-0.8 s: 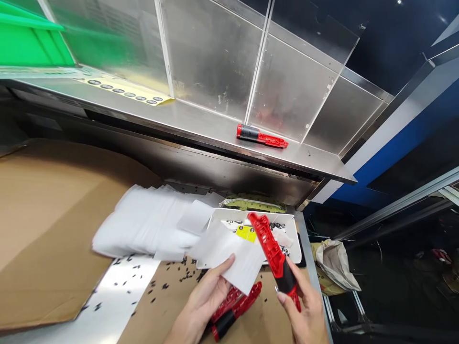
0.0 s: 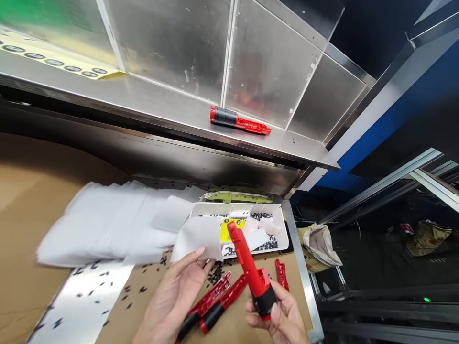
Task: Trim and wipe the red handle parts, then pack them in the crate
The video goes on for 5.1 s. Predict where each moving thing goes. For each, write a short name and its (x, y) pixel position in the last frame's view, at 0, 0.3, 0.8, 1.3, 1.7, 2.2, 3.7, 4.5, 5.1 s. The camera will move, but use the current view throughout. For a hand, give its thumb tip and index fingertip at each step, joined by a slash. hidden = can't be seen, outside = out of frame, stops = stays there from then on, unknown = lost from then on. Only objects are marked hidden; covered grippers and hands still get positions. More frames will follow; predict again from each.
red and black handle part: (252, 271) (252, 273) (250, 281) (226, 254) (241, 250) (250, 261) (243, 293) (245, 280) (231, 288)
white foam sleeve: (199, 239) (204, 242) (204, 240) (228, 250) (230, 273) (206, 256) (197, 245) (216, 241) (214, 259)
left hand: (206, 249)/(201, 226) (204, 248)/(203, 226) (207, 244)/(203, 225) (242, 262)/(229, 248) (224, 278)/(195, 248) (217, 265)/(216, 248) (202, 250)/(205, 244) (214, 256)/(215, 249) (213, 261)/(220, 251)
right hand: (275, 312)/(261, 281) (272, 319)/(259, 282) (264, 322)/(270, 292) (252, 296)/(243, 258) (268, 287)/(253, 254) (267, 305)/(269, 266) (268, 324)/(264, 297) (263, 312)/(265, 286) (256, 318)/(257, 296)

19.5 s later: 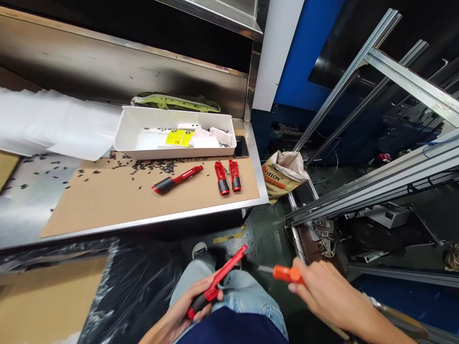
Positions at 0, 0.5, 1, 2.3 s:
red and black handle part: (217, 281) (160, 241) (78, 160) (78, 160)
red and black handle part: (177, 179) (177, 179) (177, 179) (235, 258)
orange air blow gun: (288, 274) (258, 265) (265, 252) (272, 292)
left hand: (216, 275)/(221, 285) (165, 244)/(177, 244) (152, 181)/(147, 172) (231, 265)/(233, 260)
right hand: (295, 290)/(294, 282) (265, 279)/(262, 275) (266, 260)/(263, 255) (287, 288)/(286, 281)

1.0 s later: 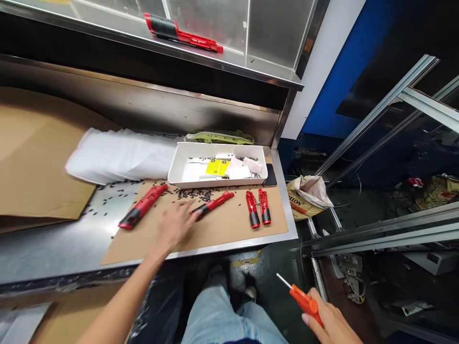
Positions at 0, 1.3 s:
red and black handle part: (212, 204) (268, 300)
orange air blow gun: (306, 303) outside
left hand: (198, 210)/(194, 201) (266, 311)/(266, 302)
right hand: (308, 315)/(303, 305) outside

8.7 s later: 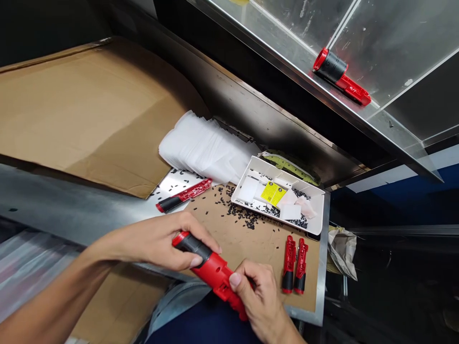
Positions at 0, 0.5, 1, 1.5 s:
red and black handle part: (212, 271) (207, 270) (206, 269) (220, 208)
right hand: (233, 275)/(235, 300) (241, 281)/(227, 290) (239, 273)/(227, 288) (254, 229)/(253, 219)

